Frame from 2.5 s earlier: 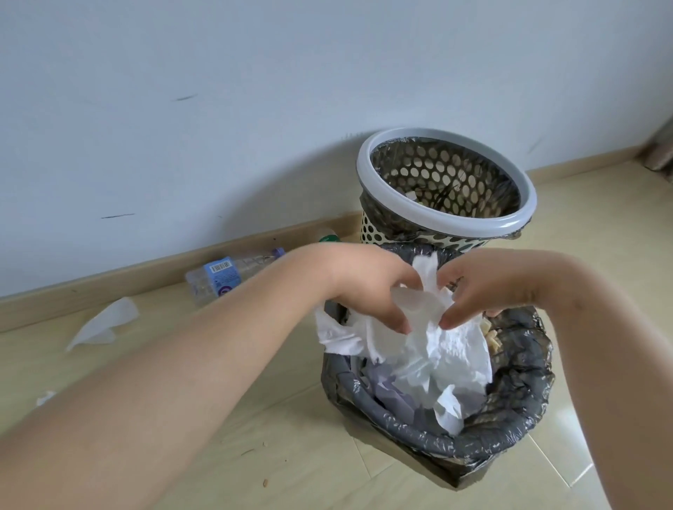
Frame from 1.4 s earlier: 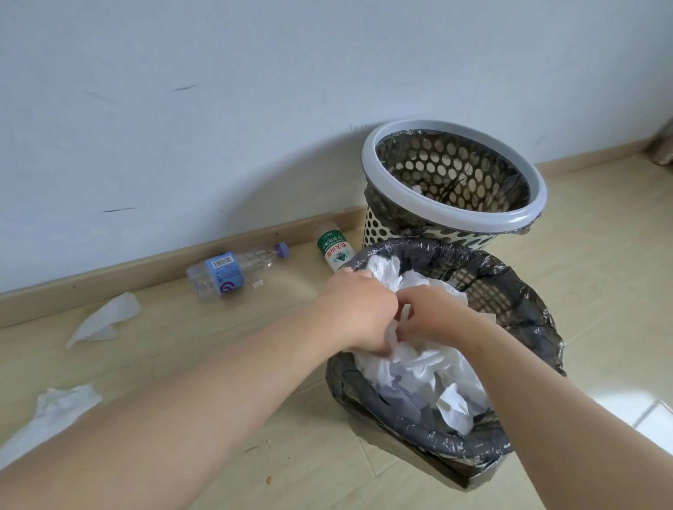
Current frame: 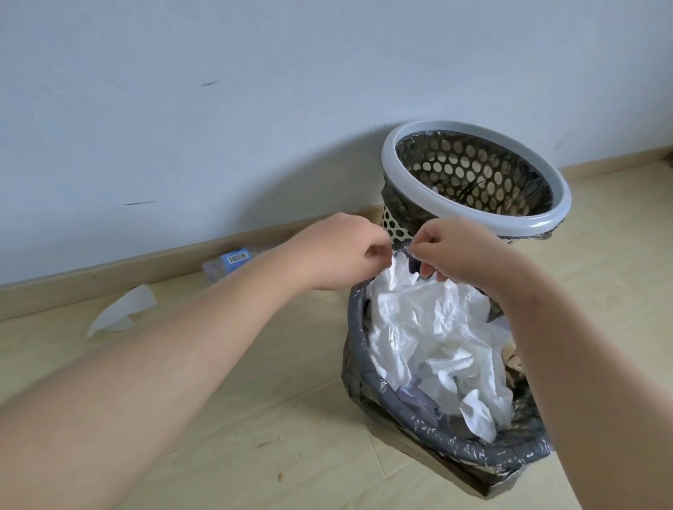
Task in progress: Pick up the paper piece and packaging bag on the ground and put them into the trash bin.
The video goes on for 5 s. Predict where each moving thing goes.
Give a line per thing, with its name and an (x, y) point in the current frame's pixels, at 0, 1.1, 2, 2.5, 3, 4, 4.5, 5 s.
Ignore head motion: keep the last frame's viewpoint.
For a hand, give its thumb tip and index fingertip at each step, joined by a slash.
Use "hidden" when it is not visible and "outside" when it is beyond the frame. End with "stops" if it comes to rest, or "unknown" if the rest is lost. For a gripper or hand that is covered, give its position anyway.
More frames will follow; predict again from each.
wad of crumpled white paper: (426, 321) (426, 321) (426, 321) (426, 321) (426, 321) (379, 277) (173, 261) (44, 258)
blue trash bin with black liner: (447, 400) (447, 400) (447, 400) (447, 400) (447, 400) (414, 362) (180, 324) (23, 325)
long white tissue: hidden (27, 409) (21, 454) outside (112, 350) (349, 376) outside outside
folded white tissue: (123, 310) (123, 310) (169, 382) (166, 350) (315, 241) (381, 329) (183, 320) (69, 319)
left hand: (391, 255)/(386, 261) (50, 428)/(68, 409) (143, 401)/(147, 398) (128, 360)/(116, 360) (303, 249)/(304, 239) (355, 338)/(359, 332) (144, 322)/(149, 326) (23, 298)/(7, 311)
right hand: (417, 247)/(409, 259) (159, 370)/(160, 366) (185, 381)/(165, 346) (183, 359)/(182, 360) (298, 257)/(309, 255) (393, 349)/(390, 334) (167, 337)/(174, 312) (36, 296)/(40, 305)

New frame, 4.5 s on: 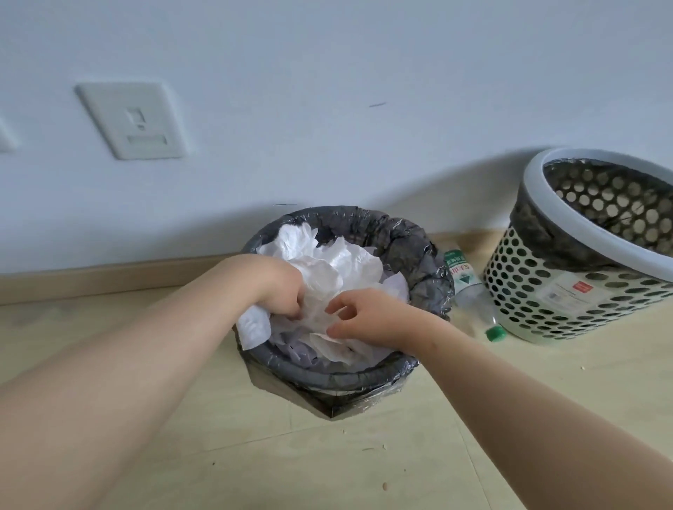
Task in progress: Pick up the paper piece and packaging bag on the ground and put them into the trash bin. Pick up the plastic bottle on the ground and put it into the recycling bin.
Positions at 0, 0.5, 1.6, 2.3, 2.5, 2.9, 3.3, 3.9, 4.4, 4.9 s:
wad of crumpled white paper: (321, 261) (197, 234) hidden hidden hidden hidden hidden hidden hidden hidden
blue trash bin with black liner: (342, 321) (233, 307) (220, 297) stops
long white tissue: (256, 324) (170, 325) hidden hidden hidden hidden hidden hidden hidden hidden
folded white tissue: (319, 315) (217, 292) hidden hidden hidden hidden hidden hidden hidden hidden
clear bottle with purple-blue cap and blue label: (358, 271) (358, 271) (370, 270) (376, 295) (375, 301) (406, 249) (483, 135) (664, 125) (605, 186) (579, 203)
clear bottle with green cap and label: (468, 291) (468, 291) (468, 291) (468, 283) (463, 282) (463, 258) (549, 120) outside outside (618, 213)
left hand: (300, 312)/(296, 316) (207, 275)/(194, 284) (381, 281)/(373, 257) (380, 313)/(368, 281) (391, 313)/(362, 283) (426, 247)/(393, 227) (502, 169)/(471, 102) outside/(644, 100) (597, 214)/(583, 153) (576, 195)/(587, 175)
right hand: (323, 330)/(321, 307) (221, 276)/(218, 283) (462, 287)/(453, 285) (472, 332)/(487, 301) (462, 324)/(478, 295) (485, 245)/(486, 238) (603, 80)/(609, 79) outside outside (658, 186)/(643, 176)

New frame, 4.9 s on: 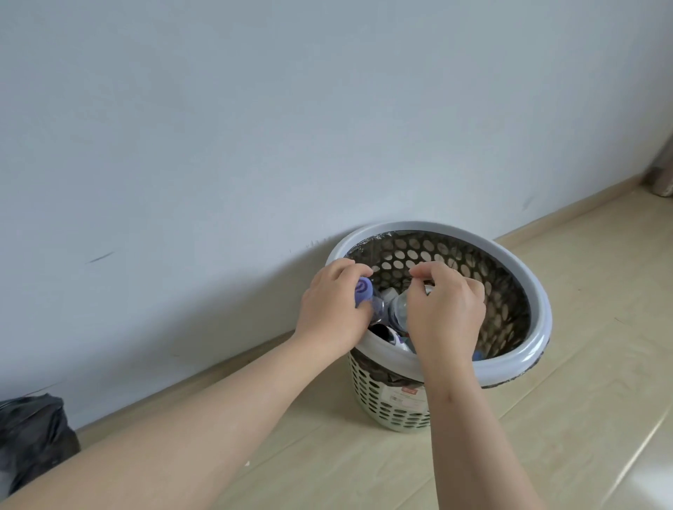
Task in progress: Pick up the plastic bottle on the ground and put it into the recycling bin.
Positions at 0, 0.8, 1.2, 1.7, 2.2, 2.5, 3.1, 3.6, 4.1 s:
clear bottle with purple-blue cap and blue label: (368, 303) (364, 288) stops
clear bottle with green cap and label: (403, 310) (415, 323) stops
tiny crumpled white paper scrap: (243, 457) (243, 457) (202, 454) (129, 450) (7, 442) (46, 432) hidden hidden hidden
left hand: (364, 295)/(371, 267) (174, 463)/(192, 439) outside/(171, 496) (157, 448)/(185, 427) outside outside outside outside outside
right hand: (426, 273)/(415, 262) (254, 440)/(235, 411) (244, 482)/(229, 463) (222, 431)/(217, 425) outside (12, 487)/(22, 431) outside (7, 495)/outside outside

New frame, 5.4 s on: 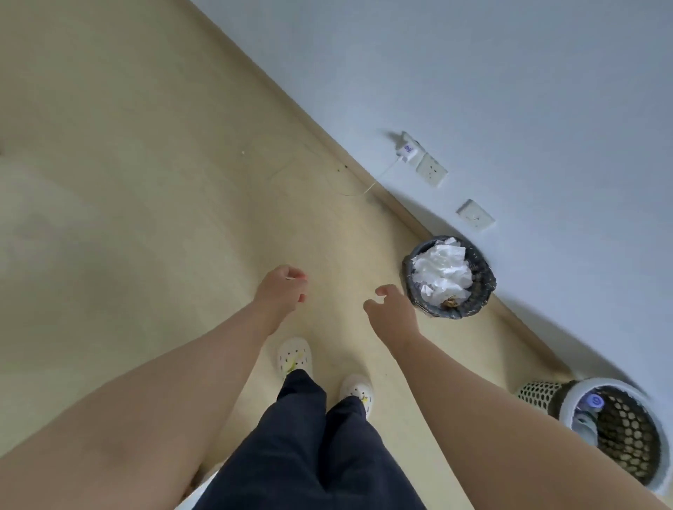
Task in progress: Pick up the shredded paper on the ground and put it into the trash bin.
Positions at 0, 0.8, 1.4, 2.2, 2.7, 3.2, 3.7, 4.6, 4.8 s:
small white paper piece: hidden (231, 358) (231, 358) (230, 364) (225, 374) (342, 291) hidden hidden hidden
small white paper piece: hidden hidden (255, 385) (285, 387) (267, 367) (363, 304) (459, 282) hidden hidden
left hand: (302, 280)/(306, 277) (212, 361)/(215, 353) (242, 385)/(245, 379) (246, 361)/(240, 350) (240, 368)/(247, 368) (343, 298)/(342, 301) (442, 276)/(440, 277) (318, 200)/(321, 198) (163, 173)/(163, 168)
right hand: (370, 301)/(375, 287) (255, 321)/(256, 313) (262, 368)/(262, 361) (289, 377)/(287, 379) (272, 360)/(266, 351) (372, 302)/(363, 299) (464, 282)/(462, 279) (355, 208)/(352, 206) (209, 158)/(204, 160)

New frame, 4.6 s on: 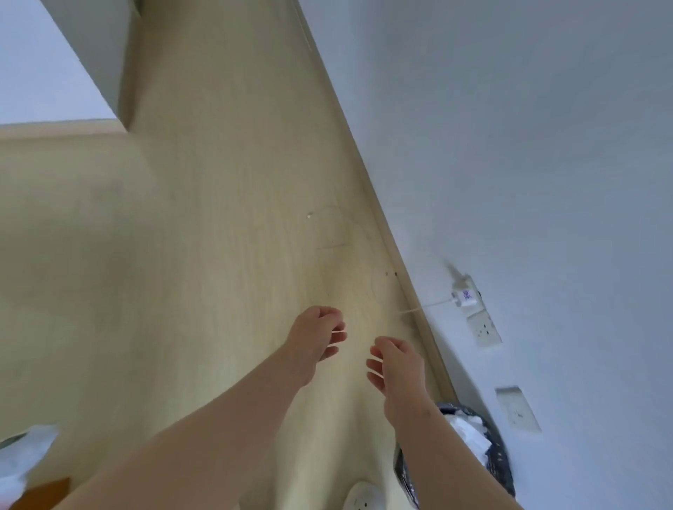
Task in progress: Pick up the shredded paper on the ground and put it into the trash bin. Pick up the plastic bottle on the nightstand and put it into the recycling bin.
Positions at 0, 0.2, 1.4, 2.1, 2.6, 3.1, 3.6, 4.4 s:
left hand: (340, 314)/(343, 314) (178, 219)/(179, 215) unknown
right hand: (377, 344)/(374, 341) (233, 227)/(226, 227) unknown

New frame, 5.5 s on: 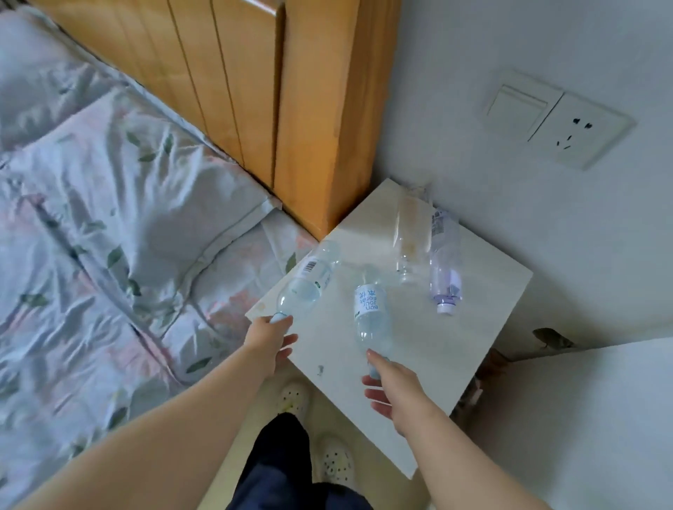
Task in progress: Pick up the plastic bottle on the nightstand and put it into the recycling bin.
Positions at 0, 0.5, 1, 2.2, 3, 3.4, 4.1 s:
clear bottle with light blue cap: (307, 282) (64, 496) outside hidden hidden hidden hidden
clear bottle with light blue cap: (371, 313) (141, 460) outside hidden hidden hidden hidden
left hand: (289, 318)/(286, 318) outside outside unknown
right hand: (366, 352)/(366, 367) (160, 489)/outside outside unknown

